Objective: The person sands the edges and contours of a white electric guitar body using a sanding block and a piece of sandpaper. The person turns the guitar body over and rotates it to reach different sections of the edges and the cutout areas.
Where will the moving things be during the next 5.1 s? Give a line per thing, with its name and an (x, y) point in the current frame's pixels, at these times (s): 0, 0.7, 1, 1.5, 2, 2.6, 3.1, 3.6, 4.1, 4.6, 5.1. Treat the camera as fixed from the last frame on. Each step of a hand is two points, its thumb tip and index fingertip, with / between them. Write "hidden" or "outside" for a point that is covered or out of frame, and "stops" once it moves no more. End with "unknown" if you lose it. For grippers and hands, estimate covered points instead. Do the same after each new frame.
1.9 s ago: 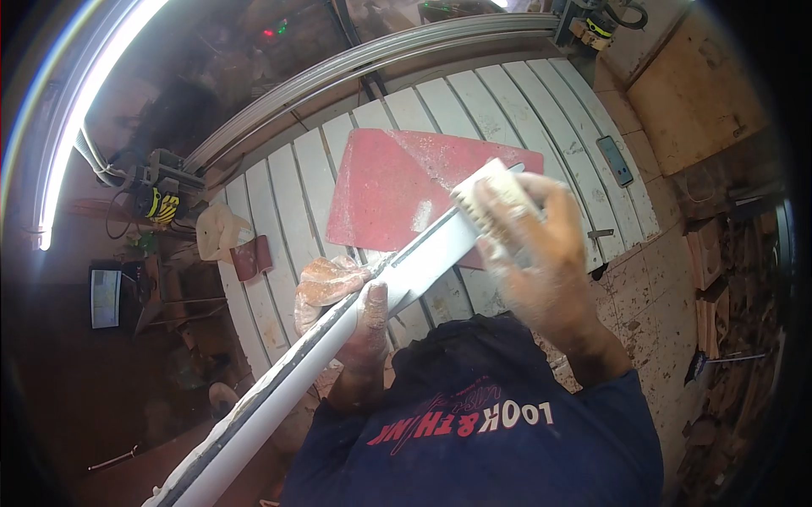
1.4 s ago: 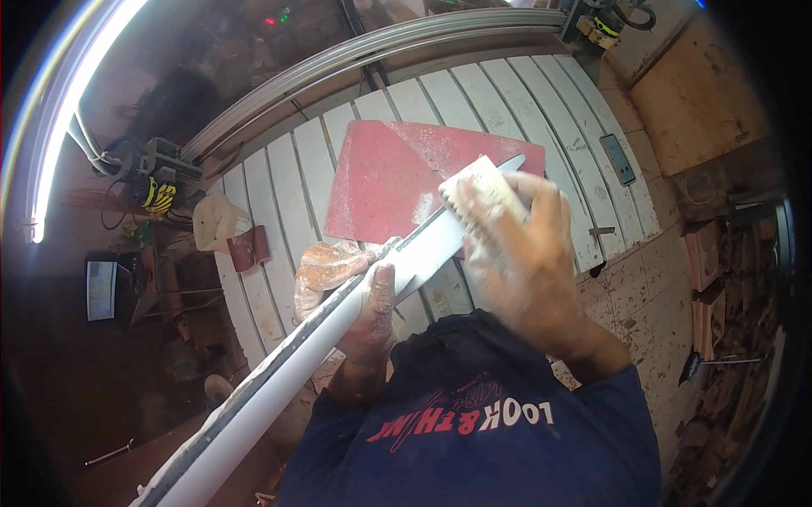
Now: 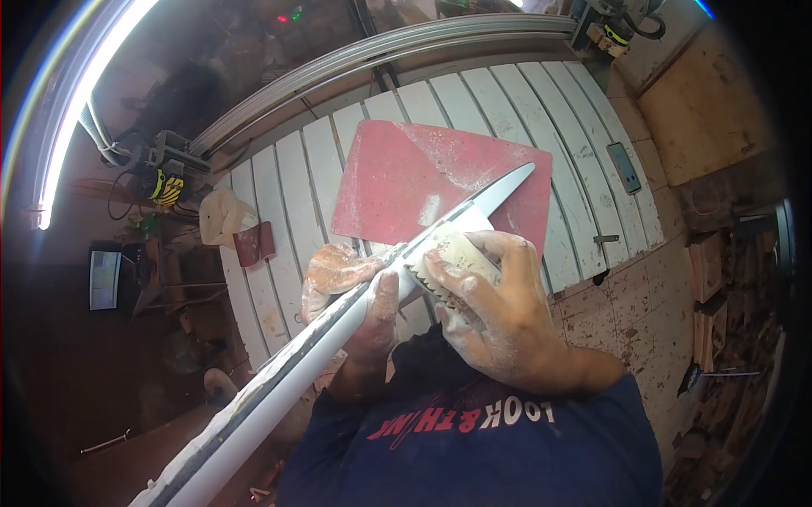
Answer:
white electric guitar: (401, 271) (397, 262) (398, 248) (406, 237) (390, 219) (392, 229) (406, 229) (398, 230) (396, 231) (392, 241) (378, 254)
pale sanding block: (452, 264) (474, 205) (511, 169) (493, 190) (537, 159) (491, 189) (537, 163) (501, 178) (546, 190) (557, 215) (557, 215)
left hand: (387, 275)/(364, 272) (346, 280)/(325, 276) (328, 271)/(309, 264) (336, 268)/(316, 257) (307, 245)/(292, 239) (308, 256)/(290, 251) (328, 257)/(309, 245) (316, 259)/(298, 250) (315, 240)/(299, 230) (317, 249)/(301, 241) (333, 258)/(314, 250)
right hand: (448, 295)/(426, 244) (479, 224)/(474, 186) (501, 187)/(502, 160) (497, 197)/(498, 169) (523, 171)/(528, 154) (493, 198)/(492, 176) (518, 182)/(516, 165) (499, 193)/(494, 178) (538, 193)/(548, 176) (466, 251)/(452, 193) (426, 264)/(420, 197)

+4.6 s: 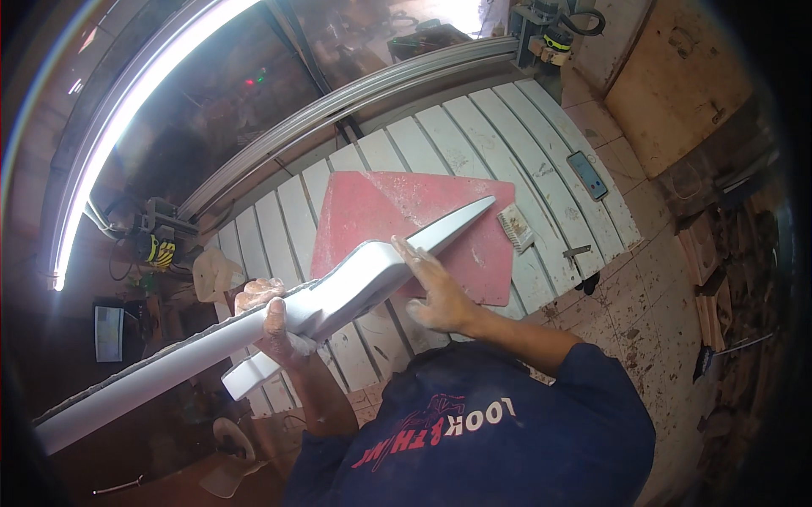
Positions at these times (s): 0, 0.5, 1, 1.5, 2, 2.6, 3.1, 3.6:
white electric guitar: (340, 292) (327, 304) (323, 304) (329, 301) (317, 310) (318, 329) (316, 306) (308, 288)
left hand: (278, 304)/(266, 298) (291, 310)/(276, 304) (285, 309)/(270, 308) (284, 314)/(270, 310) (266, 323)/(255, 318) (258, 343)/(255, 331) (279, 302)/(256, 289) (280, 323)/(223, 318)
right hand: (424, 290)/(402, 239) (373, 308)/(358, 251) (389, 296)/(382, 264) (392, 288)/(392, 275) (386, 290)/(373, 260) (365, 308)/(361, 293) (344, 322)/(339, 275) (348, 287)/(347, 240)

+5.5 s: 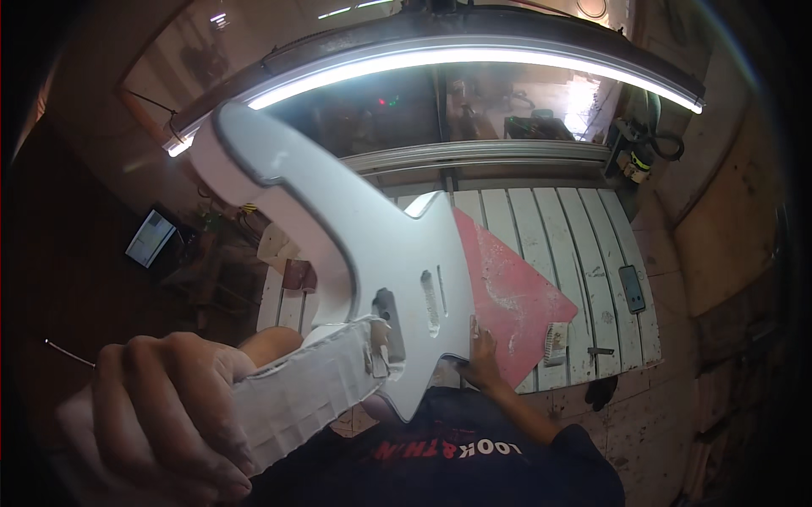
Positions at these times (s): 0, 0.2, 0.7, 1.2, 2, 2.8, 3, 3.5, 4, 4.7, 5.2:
white electric guitar: (396, 289) (432, 283) (458, 269) (457, 251) (477, 277) (503, 284) (497, 283) (474, 288) stops
pale sanding block: (556, 343) (556, 343) (556, 343) (556, 343) (556, 343) (534, 338) (540, 335) (556, 255) (555, 260) (550, 268) (542, 267)
left hand: outside/(154, 479) outside/(202, 492) (260, 388)/(218, 291) (339, 340)/(286, 257) (531, 271)/(555, 197) (533, 247)/(549, 238) (548, 240)/(544, 242) (530, 258)/(526, 248) (534, 253)/(538, 239) (531, 255)/(535, 244) (533, 247)/(534, 238)
right hand: (450, 362)/(472, 320) (437, 358)/(475, 320) (463, 336)/(493, 310) (510, 286)/(487, 275) (450, 313)/(428, 317) (523, 353)/(540, 336) (530, 347)/(546, 333) (550, 282)/(561, 256) (546, 281)/(554, 250) (543, 286)/(551, 256) (542, 275)/(551, 260)

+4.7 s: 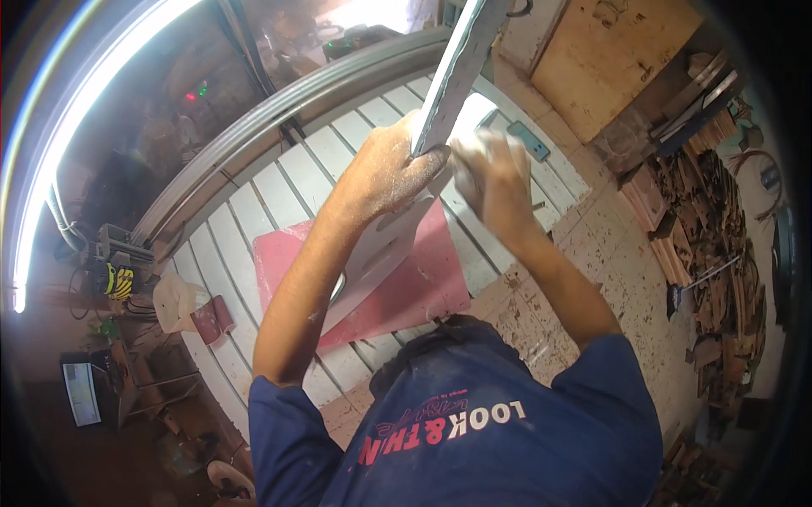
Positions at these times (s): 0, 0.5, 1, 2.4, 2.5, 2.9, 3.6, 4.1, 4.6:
white electric guitar: (390, 231) (388, 224) (394, 221) (410, 230) (414, 232) (411, 240) stops
pale sanding block: (469, 155) (459, 157) (465, 149) (487, 162) (493, 143) (499, 171) (498, 174) (489, 150) (488, 150)
left hand: (439, 151)/(434, 138) (435, 142)/(427, 134) (445, 154)/(439, 140) (458, 163)/(447, 150) (466, 162)/(449, 154) (459, 165)/(448, 152) (457, 165)/(446, 147) (456, 167)/(444, 151) (455, 170)/(439, 161)
right hand: (458, 178)/(451, 144) (451, 168)/(453, 148) (449, 163)/(454, 142) (451, 173)/(450, 155) (450, 172)/(449, 154) (455, 178)/(455, 160) (454, 189)/(455, 162) (460, 175)/(459, 148) (452, 166)/(451, 140)

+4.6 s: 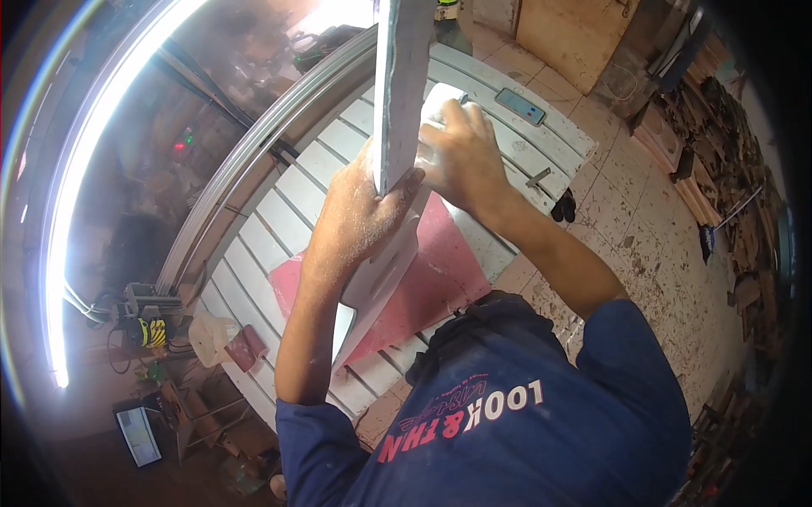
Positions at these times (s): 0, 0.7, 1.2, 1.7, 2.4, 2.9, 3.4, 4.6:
white electric guitar: (387, 256) (380, 251) (376, 253) (374, 256) (369, 247) (373, 247) (374, 242) (369, 229)
pale sanding block: (438, 147) (441, 152) (441, 148) (432, 141) (481, 163) (441, 178) (419, 249) (419, 149)
left hand: (417, 174)/(402, 166) (405, 175)/(394, 157) (405, 180)/(395, 156) (407, 177)/(396, 157) (387, 171)/(375, 160) (390, 177)/(374, 171) (379, 178)/(367, 180) (368, 174)/(357, 176)
right hand: (427, 162)/(419, 135) (431, 167)/(425, 139) (434, 167)/(430, 142) (428, 163)/(421, 138) (492, 184)/(479, 152) (456, 187)/(408, 131) (440, 261)/(388, 193) (418, 184)/(418, 143)

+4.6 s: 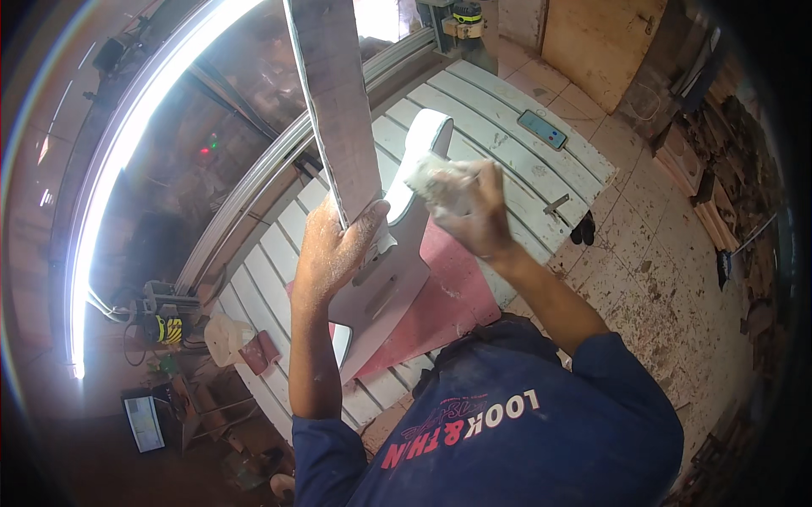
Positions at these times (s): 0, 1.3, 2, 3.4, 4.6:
pale sanding block: (434, 181) (403, 193) (435, 197) (408, 199) (414, 265)
left hand: (381, 209)/(372, 208) (374, 199)/(362, 187) (378, 200)/(365, 189) (378, 200)/(365, 187) (365, 198)/(353, 191)
right hand: (432, 215)/(433, 177) (404, 220)/(417, 188) (416, 215)/(423, 187) (414, 216)/(406, 189) (433, 279)/(388, 218)

